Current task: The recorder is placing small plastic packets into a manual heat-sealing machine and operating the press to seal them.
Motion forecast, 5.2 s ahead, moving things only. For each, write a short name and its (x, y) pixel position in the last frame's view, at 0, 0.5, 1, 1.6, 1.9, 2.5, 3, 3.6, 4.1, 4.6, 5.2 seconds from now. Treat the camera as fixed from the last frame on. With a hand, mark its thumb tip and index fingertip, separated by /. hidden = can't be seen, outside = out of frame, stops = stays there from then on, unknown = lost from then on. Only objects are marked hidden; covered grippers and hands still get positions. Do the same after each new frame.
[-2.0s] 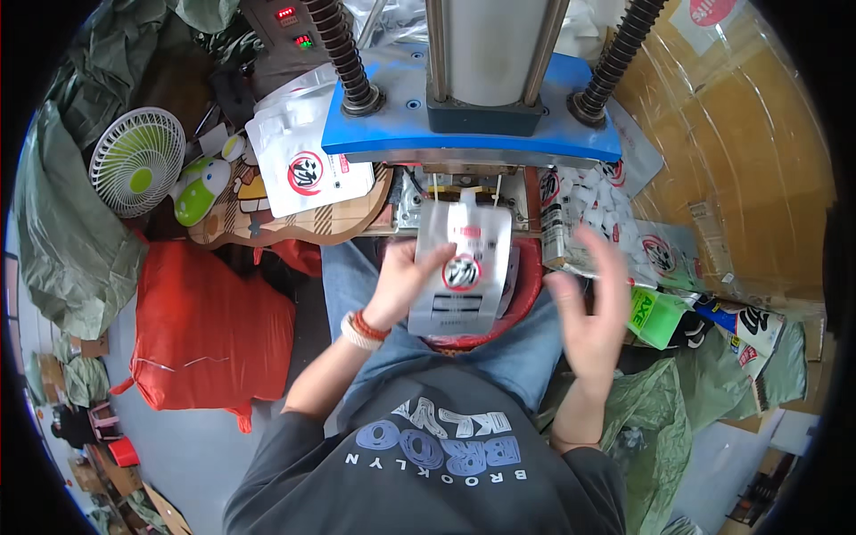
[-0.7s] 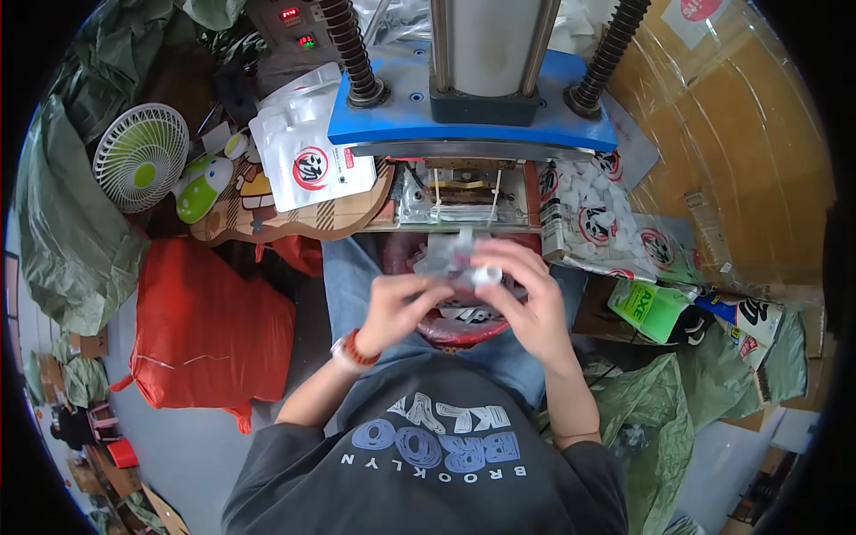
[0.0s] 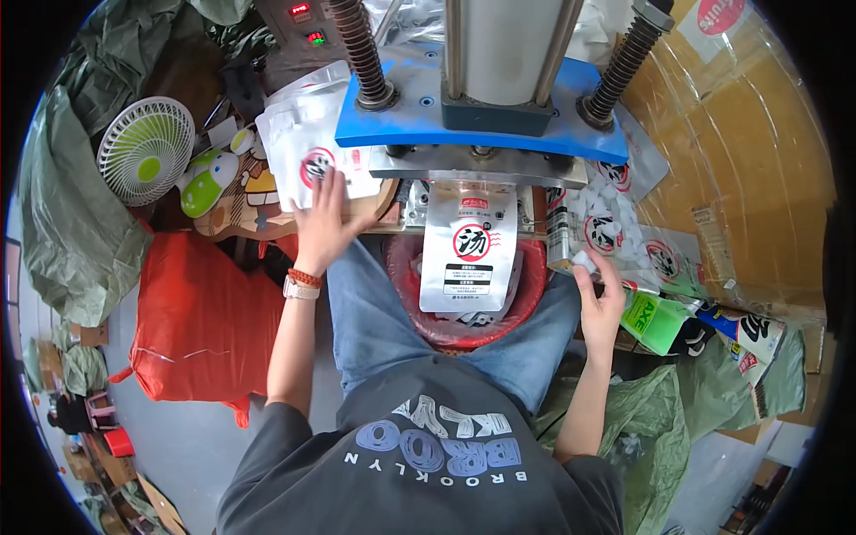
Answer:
silver printed pouch: (318, 160) (375, 259) (469, 241) (473, 233) (473, 233) hidden hidden hidden hidden hidden hidden
silver printed pouch: hidden (319, 156) (319, 156) (344, 216) (409, 264) (466, 315) (457, 291) (473, 242) (472, 241) hidden hidden
silver printed pouch: hidden hidden hidden (322, 155) (322, 155) (322, 155) (322, 155) (322, 155) (357, 225) (478, 275) (471, 233)
white plastic spout: (583, 262) (531, 220) (473, 181) hidden hidden hidden hidden hidden hidden hidden hidden
white plastic spout: hidden hidden hidden (595, 243) (447, 307) (490, 367) (505, 339) hidden hidden hidden hidden
white plastic spout: hidden hidden hidden hidden hidden hidden hidden hidden (581, 281) (486, 244) hidden
left hand: (368, 210)/(336, 169) (370, 290)/(386, 273) (447, 230)/(455, 239) (349, 246)/(353, 225) (387, 311)/(406, 294) (433, 337)/(454, 324) (427, 315)/(446, 299) (447, 222)/(450, 222) (346, 261)/(357, 240) (455, 292)/(460, 284) (384, 202)/(350, 166)
right hand: (578, 273)/(587, 256) (460, 305)/(451, 271) (595, 223)/(606, 195) (597, 249)/(603, 229) (465, 344)/(467, 321) (496, 361)/(506, 346) (495, 330)/(498, 305) (589, 252)/(593, 246) (562, 288)/(582, 265) (499, 298)/(517, 245) (591, 231)/(595, 218)

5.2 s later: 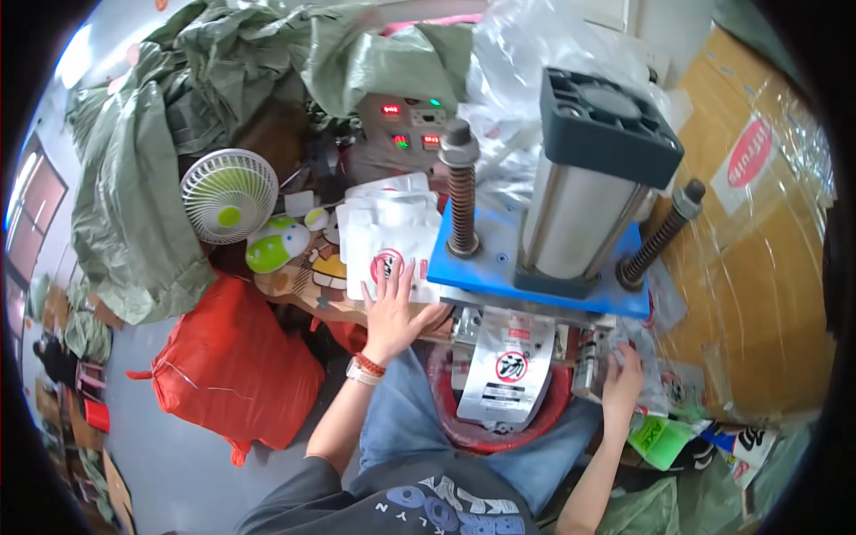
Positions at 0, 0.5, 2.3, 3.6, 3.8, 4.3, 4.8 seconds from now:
silver printed pouch: (389, 257) (465, 379) (519, 365) hidden hidden hidden hidden
silver printed pouch: hidden (398, 265) (463, 391) (526, 370) (526, 370) hidden hidden
silver printed pouch: hidden hidden (404, 270) (428, 349) (481, 384) (514, 374) (517, 368)
silver printed pouch: hidden hidden hidden (397, 263) (397, 263) (397, 263) (403, 290)
white plastic spout: hidden hidden hidden (625, 399) (592, 371) (520, 312) hidden
left hand: (440, 314)/(416, 275) (423, 401)/(446, 391) (423, 415)/(446, 405) (400, 365)/(413, 348) (428, 408)/(453, 399) (497, 349)/(499, 355) (408, 332)/(407, 300)
right hand: (614, 359)/(620, 348) (506, 441)/(522, 438) (494, 463)/(501, 451) (596, 400)/(608, 376) (502, 449)/(503, 428) (626, 355)/(633, 333) (611, 387)/(620, 374)

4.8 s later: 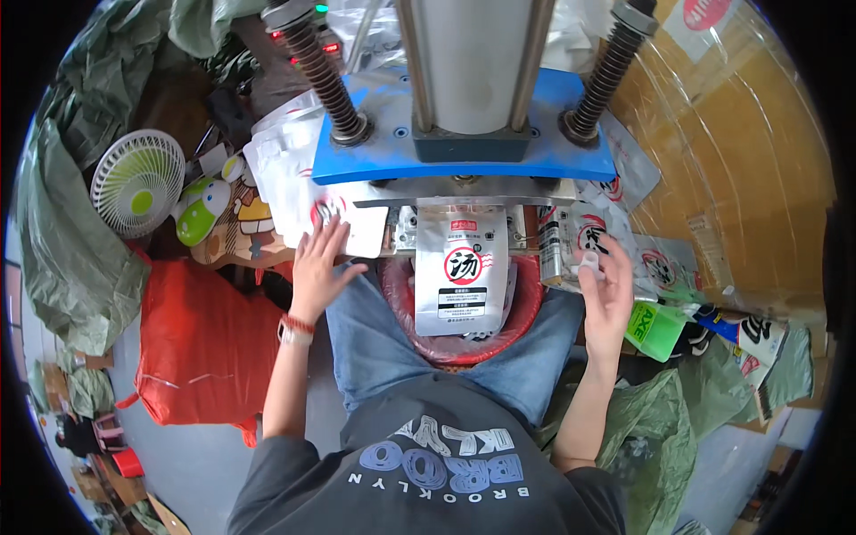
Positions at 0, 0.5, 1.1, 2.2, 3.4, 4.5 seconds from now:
silver printed pouch: (328, 211) (415, 351) (463, 270) hidden hidden hidden
silver printed pouch: hidden (310, 184) (310, 184) (459, 291) (463, 285) hidden
silver printed pouch: hidden hidden hidden (311, 183) (434, 333) (438, 313)
left hand: (349, 255)/(338, 221) (392, 357)/(407, 347) (445, 257)/(450, 256) (441, 264)/(446, 279) (405, 345)/(425, 333) (416, 330)/(442, 313)
right hand: (586, 274)/(594, 258) (455, 423)/(462, 411) (566, 221)/(564, 201) (565, 272)/(586, 241) (477, 389)/(480, 371) (506, 339)/(502, 320)

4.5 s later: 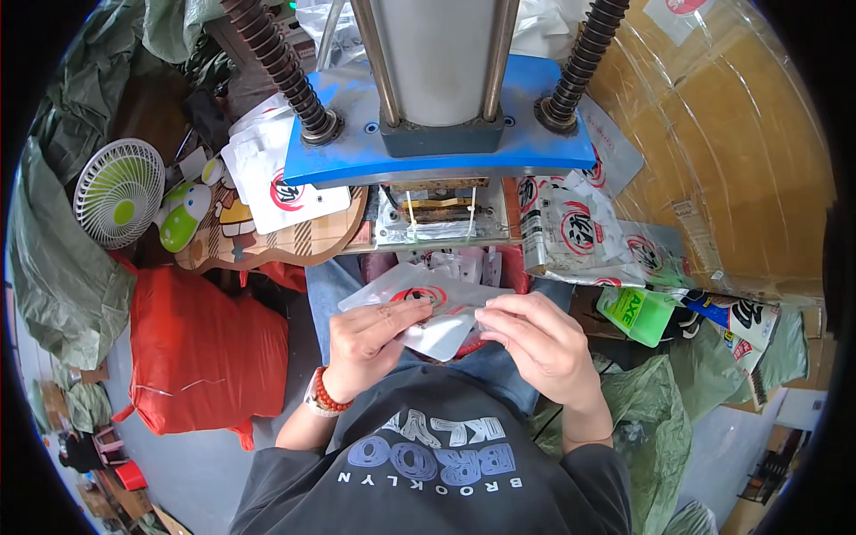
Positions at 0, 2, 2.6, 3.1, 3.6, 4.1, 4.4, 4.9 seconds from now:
silver printed pouch: (290, 183) (290, 183) (291, 198) (340, 267) (446, 296) (444, 261) stops
silver printed pouch: hidden hidden hidden (290, 192) (290, 192) (288, 193) (313, 260) (418, 291)
white plastic spout: hidden hidden (588, 247) (498, 323) (446, 226) hidden hidden hidden
white plastic spout: hidden hidden hidden hidden hidden (560, 264) (553, 309) (463, 261)
right hand: (490, 331)/(484, 313) (556, 232)/(565, 216) (581, 263)/(592, 249) (473, 324)/(484, 309) (485, 295)/(511, 235) (554, 272)/(558, 261) (559, 323)/(553, 286) (463, 298)/(479, 239)

